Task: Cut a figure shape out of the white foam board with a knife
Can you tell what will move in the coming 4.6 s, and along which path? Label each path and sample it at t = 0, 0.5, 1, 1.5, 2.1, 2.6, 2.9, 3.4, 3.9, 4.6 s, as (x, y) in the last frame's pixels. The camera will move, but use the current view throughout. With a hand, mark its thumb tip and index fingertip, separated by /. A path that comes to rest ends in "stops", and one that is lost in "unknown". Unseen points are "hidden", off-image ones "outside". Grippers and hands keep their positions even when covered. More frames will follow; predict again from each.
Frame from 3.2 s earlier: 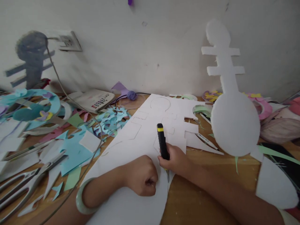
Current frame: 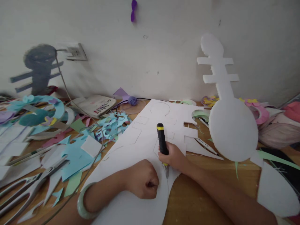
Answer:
black and yellow utility knife: (163, 146) (160, 146) (160, 145) (156, 146) (159, 143) (157, 144) (153, 146) (157, 141) stops
right hand: (157, 155)/(160, 152) (156, 156)/(158, 153) (156, 152)/(158, 151) (153, 155)/(158, 153) (155, 149)/(156, 149) (154, 152)/(157, 151) (151, 154)/(156, 152) (153, 148)/(154, 147) (152, 150)/(156, 148) (152, 146)/(154, 145)

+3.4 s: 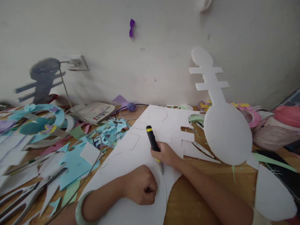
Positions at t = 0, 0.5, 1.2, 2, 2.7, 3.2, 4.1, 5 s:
black and yellow utility knife: (155, 146) (153, 148) (153, 146) (149, 147) (152, 143) (150, 143) (151, 142) (152, 140)
right hand: (151, 153)/(152, 152) (150, 156)/(154, 153) (150, 151)/(152, 150) (147, 157)/(150, 154) (148, 151)/(149, 150) (148, 150)/(150, 149) (148, 150)/(149, 148) (148, 146)/(149, 145)

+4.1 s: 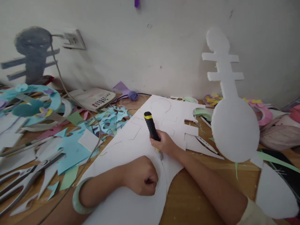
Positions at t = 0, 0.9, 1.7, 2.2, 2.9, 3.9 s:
black and yellow utility knife: (153, 133) (155, 131) (142, 138) (147, 133) (149, 131) (145, 131)
right hand: (150, 142)/(151, 140) (150, 137)/(152, 137) (143, 148)/(146, 144) (145, 141)/(143, 138) (145, 139)/(145, 138) (143, 140)/(145, 140)

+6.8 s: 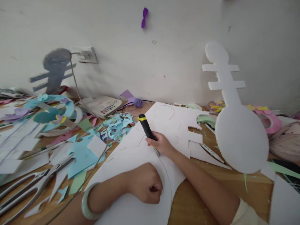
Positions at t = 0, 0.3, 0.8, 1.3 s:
black and yellow utility knife: (149, 133) (149, 133) (147, 136) (156, 131)
right hand: (145, 140)/(147, 140) (145, 142)/(145, 135) (146, 145)/(148, 144) (152, 136)/(153, 133)

